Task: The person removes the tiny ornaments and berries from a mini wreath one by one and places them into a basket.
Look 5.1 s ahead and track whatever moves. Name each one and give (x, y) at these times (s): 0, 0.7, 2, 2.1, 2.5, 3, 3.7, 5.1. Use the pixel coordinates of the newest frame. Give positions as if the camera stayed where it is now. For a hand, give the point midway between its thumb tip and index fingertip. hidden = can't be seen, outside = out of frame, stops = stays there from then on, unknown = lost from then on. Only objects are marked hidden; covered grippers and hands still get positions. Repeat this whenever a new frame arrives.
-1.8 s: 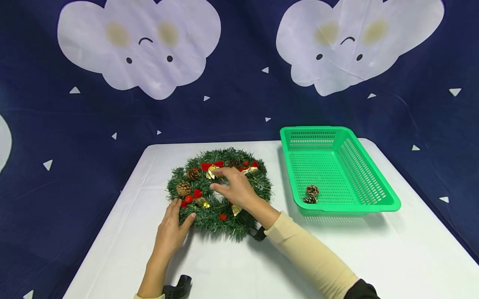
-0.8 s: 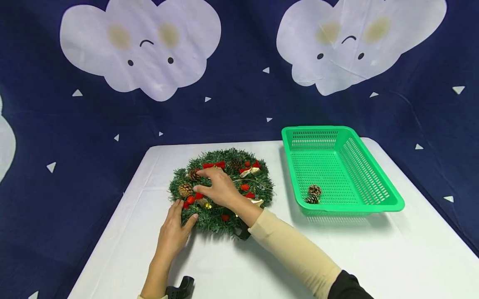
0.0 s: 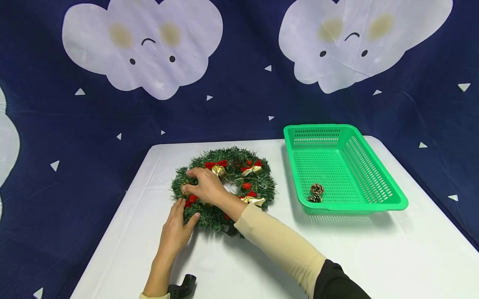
golden-brown pine cone: (186, 189) (188, 186) (188, 187) (188, 186) (188, 184) (190, 179) (194, 173) (226, 162)
right hand: (184, 180) (183, 184) (184, 186) (184, 186) (184, 183) (186, 177) (190, 172) (226, 160)

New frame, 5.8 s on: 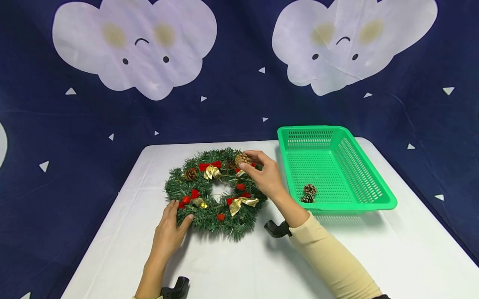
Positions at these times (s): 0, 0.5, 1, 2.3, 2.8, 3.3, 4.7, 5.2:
golden-brown pine cone: (242, 160) (260, 160) (276, 159) (306, 161) (315, 162) (319, 166) (322, 175) (324, 185)
right hand: (243, 159) (260, 158) (276, 157) (308, 157) (317, 158) (321, 162) (322, 171) (322, 172)

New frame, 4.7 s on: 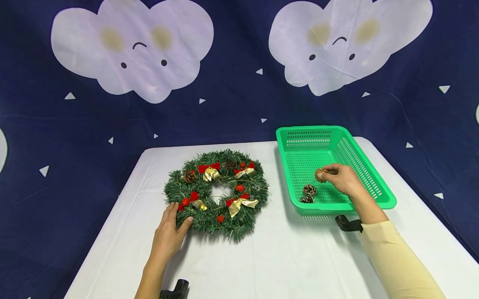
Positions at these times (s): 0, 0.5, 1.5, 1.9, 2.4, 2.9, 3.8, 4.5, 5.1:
golden-brown pine cone: (321, 175) (323, 185) (337, 185) (344, 185) stops
right hand: (321, 171) (321, 172) (316, 165) (303, 162) (285, 159) (272, 158) (250, 156) (239, 156) (236, 155)

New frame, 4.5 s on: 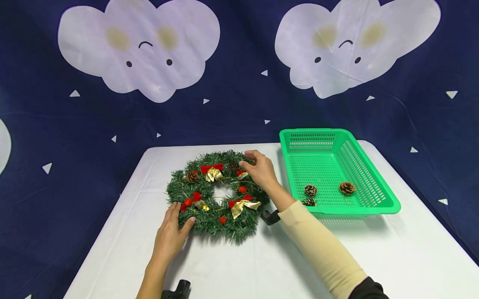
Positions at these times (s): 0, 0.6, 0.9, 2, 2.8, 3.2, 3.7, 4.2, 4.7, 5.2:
dark brown pine cone: (232, 166) (232, 166) (232, 166) (233, 164) (233, 165) (232, 166) (232, 166) (233, 165) (233, 162) (240, 159)
right hand: (243, 157) (239, 156) (235, 158) (230, 162) (229, 165) (229, 166) (229, 166) (228, 164) (226, 161) (233, 158)

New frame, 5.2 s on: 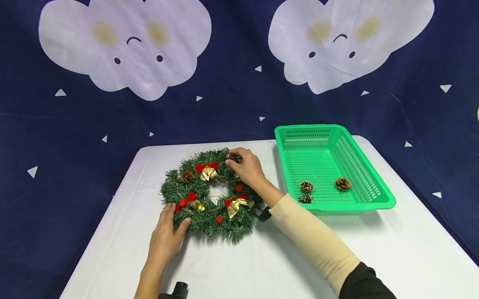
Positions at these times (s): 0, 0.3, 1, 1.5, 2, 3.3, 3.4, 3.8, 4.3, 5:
dark brown pine cone: (235, 158) (244, 156) (260, 157) (274, 158) (284, 159) (305, 167) (306, 168) (310, 173) (314, 177) (318, 183)
right hand: (228, 157) (238, 155) (255, 156) (271, 154) (281, 154) (303, 160) (304, 161) (306, 167) (308, 172) (311, 177)

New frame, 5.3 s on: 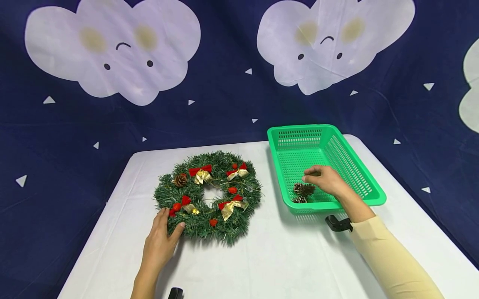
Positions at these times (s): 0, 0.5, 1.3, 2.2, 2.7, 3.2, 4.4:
right hand: (304, 176) (304, 173) (293, 169) (270, 168) (253, 167) (236, 169) (203, 168)

